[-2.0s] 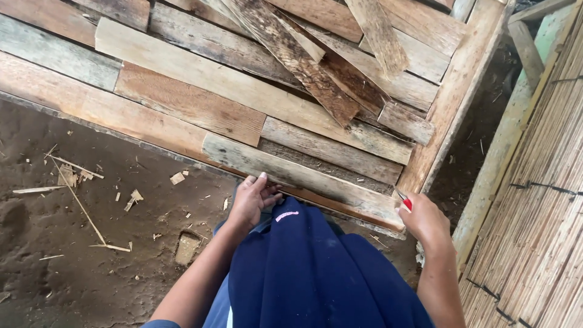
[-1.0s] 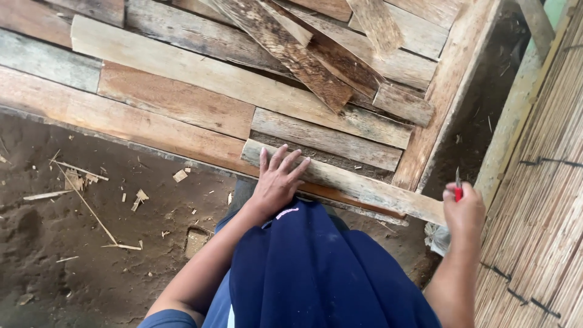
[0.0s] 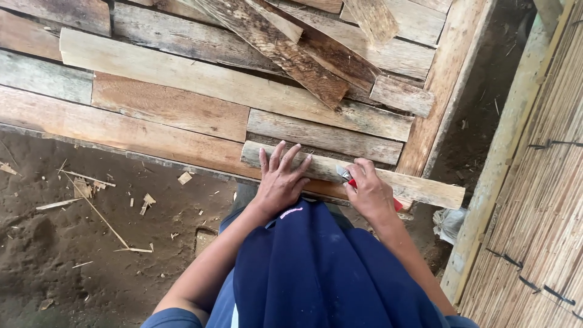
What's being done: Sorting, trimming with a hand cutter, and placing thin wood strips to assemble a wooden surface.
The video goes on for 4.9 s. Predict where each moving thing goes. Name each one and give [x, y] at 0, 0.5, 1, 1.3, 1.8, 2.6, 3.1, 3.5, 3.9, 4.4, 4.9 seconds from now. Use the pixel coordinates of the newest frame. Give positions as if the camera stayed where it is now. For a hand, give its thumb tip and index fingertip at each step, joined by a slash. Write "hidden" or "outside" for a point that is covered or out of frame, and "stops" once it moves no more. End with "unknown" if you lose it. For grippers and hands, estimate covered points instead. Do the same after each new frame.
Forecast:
red utility cutter: [352, 181] [405, 202] [391, 194] [393, 192] [395, 192] [396, 191] [396, 190] [395, 196] [402, 217] [399, 195] [418, 212]
pale grey-green wood strip: [353, 175] [346, 174] [339, 172] [338, 173] [341, 173] [339, 172] [340, 172] [342, 173] [341, 172] [333, 178] [328, 186]
left hand: [309, 181]/[311, 161] [329, 186]/[333, 160] [366, 199]/[390, 181] [364, 195]/[386, 181] [364, 194]/[387, 179] [360, 195]/[386, 181] [364, 196]/[387, 180] [363, 194]/[389, 180] [365, 195]/[388, 183] [362, 189]/[390, 172] [386, 207]/[383, 200]
right hand: [348, 187]/[347, 169] [393, 194]/[404, 192] [386, 193]/[391, 194] [388, 192]/[390, 194] [390, 196]/[392, 196] [390, 191]/[394, 193] [388, 192]/[392, 194] [391, 202]/[390, 204] [393, 214]/[396, 214] [393, 196]/[407, 174] [404, 208]/[408, 203]

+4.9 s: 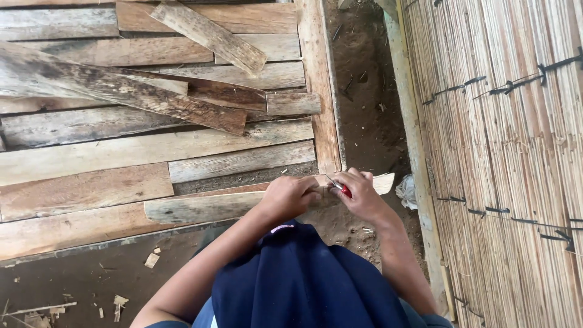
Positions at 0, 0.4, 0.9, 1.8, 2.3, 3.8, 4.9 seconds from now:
red utility cutter: [343, 190] [327, 193] [336, 199] [287, 192] [253, 189] [100, 202] [60, 208]
pale grey-green wood strip: [262, 200] [255, 209] [209, 219] [187, 166] [170, 193] [104, 215] [115, 219]
left hand: [315, 196]/[311, 192] [307, 197]/[304, 194] [299, 195]/[296, 196] [121, 128]/[123, 124] [89, 187]/[88, 189] [131, 223]/[73, 214] [136, 226]/[79, 216]
right hand: [331, 191]/[333, 186] [322, 199]/[323, 192] [323, 198]/[328, 196] [272, 195]/[269, 175] [244, 197]/[241, 192] [92, 212]/[105, 203] [64, 215]/[71, 206]

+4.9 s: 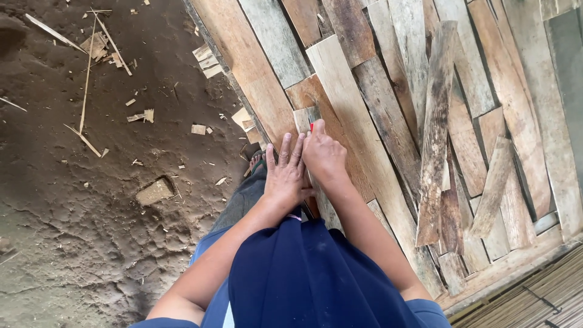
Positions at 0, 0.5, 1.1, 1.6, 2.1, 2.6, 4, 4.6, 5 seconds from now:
red utility cutter: [312, 128] [313, 133] [319, 157] [325, 178] [331, 203] [336, 224] [357, 269] [359, 258] [353, 299]
pale grey-green wood strip: [317, 178] [317, 187] [320, 186] [320, 176] [319, 173] [321, 176] [321, 181] [315, 182] [314, 201]
narrow grey wood offcut: hidden hidden hidden hidden hidden hidden hidden [340, 187] [352, 222]
left hand: [315, 196]/[308, 145] [315, 195]/[307, 141] [312, 194]/[308, 143] [313, 191]/[315, 145] [318, 194]/[318, 148] [321, 197]/[319, 148] [325, 201]/[318, 148] [309, 208]/[329, 167] [316, 211]/[319, 211]
right hand: [309, 137]/[315, 134] [310, 141]/[318, 138] [319, 168]/[323, 165] [323, 187]/[327, 183] [330, 214]/[336, 208] [336, 234]/[341, 228] [348, 271]/[356, 261] [344, 257]/[352, 252] [340, 289]/[347, 286]

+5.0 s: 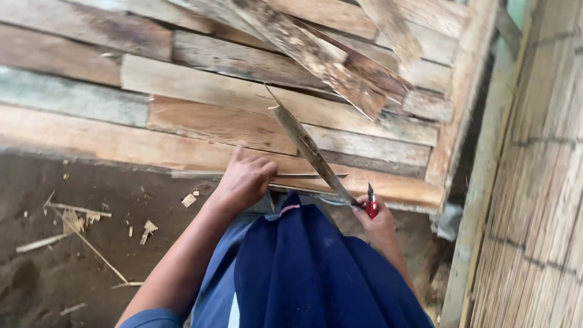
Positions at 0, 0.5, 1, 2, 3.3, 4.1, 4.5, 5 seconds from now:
red utility cutter: [371, 206] [432, 246] [451, 213] [442, 184] [442, 152] [449, 99] [427, 68] [350, 30]
pale grey-green wood strip: [260, 175] [345, 202] [383, 187] [372, 159] [376, 157] [380, 154] stops
narrow grey wood offcut: [314, 155] [362, 223] hidden hidden hidden hidden hidden hidden
short rectangular wood piece: [427, 106] [427, 106] [427, 106] [427, 106] [427, 106] [425, 106] [400, 71] [333, 50]
long dark mottled wood strip: [310, 56] [310, 56] [310, 56] [310, 56] [310, 56] [310, 56] [310, 56] [281, 31]
long whitish wood strip: [212, 3] [212, 3] [212, 3] [212, 3] [212, 3] [212, 3] [212, 3] outside
left hand: [270, 179]/[270, 177] [348, 199]/[352, 198] [377, 183]/[389, 173] [299, 155]/[302, 143] [302, 145]/[305, 132] [306, 134]/[312, 123] [306, 78]/[291, 73] [301, 57]/[277, 60]
right hand: [354, 209]/[358, 201] [416, 246]/[418, 238] [436, 201]/[443, 197] [424, 175]/[430, 173] [430, 153]/[439, 145] [441, 112]/[443, 103] [406, 84]/[411, 80] [345, 56]/[345, 45]

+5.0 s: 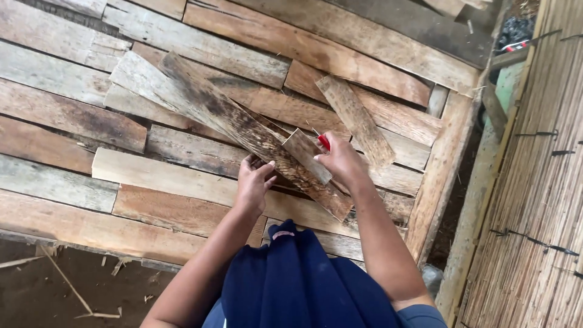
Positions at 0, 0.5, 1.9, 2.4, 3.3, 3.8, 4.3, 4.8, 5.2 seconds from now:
red utility cutter: [324, 141] [320, 147] [320, 156] [362, 134] [343, 172] [373, 143] [418, 33] [373, 172] [368, 138]
short rectangular wood piece: [307, 156] [303, 152] [260, 207] hidden hidden hidden hidden hidden hidden
long dark mottled wood strip: [257, 137] [230, 125] [209, 195] [153, 142] [229, 74] [262, 18] outside stops
long whitish wood strip: [169, 91] [126, 82] [122, 145] [152, 124] [189, 35] outside outside stops
long dark reddish-brown wood strip: [273, 129] hidden [248, 134] [214, 186] [240, 119] [282, 72] outside stops
medium tan speckled wood strip: [355, 121] [355, 121] [355, 121] [348, 109] [318, 125] [364, 66] outside stops
left hand: [273, 162]/[254, 154] [275, 157]/[258, 148] [252, 203]/[245, 196] [262, 198]/[260, 198] [318, 140]/[319, 136] [360, 71]/[356, 78] outside [321, 160]/[327, 155] [298, 141]/[299, 123]
right hand: [316, 165]/[318, 152] [314, 163]/[315, 152] [319, 165]/[322, 160] [349, 147]/[366, 128] [345, 178]/[345, 153] [380, 113]/[373, 108] [425, 3]/[422, 10] [357, 163]/[359, 158] [360, 142]/[367, 133]

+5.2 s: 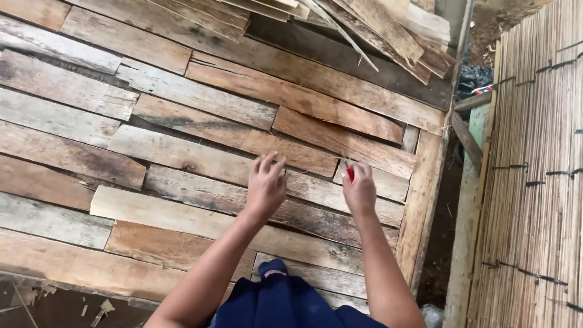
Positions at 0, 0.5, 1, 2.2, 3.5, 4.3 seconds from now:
red utility cutter: [350, 173] [357, 145] [358, 145] [345, 244] [319, 258] [318, 257]
left hand: [284, 177]/[285, 161] [279, 125]/[275, 115] [278, 131]/[271, 121] [296, 263]/[301, 254] [194, 235]/[184, 213] [174, 232]/[178, 211]
right hand: [343, 178]/[349, 169] [348, 154]/[356, 138] [347, 156]/[355, 139] [339, 248]/[345, 236] [312, 263]/[320, 249] [311, 257]/[320, 247]

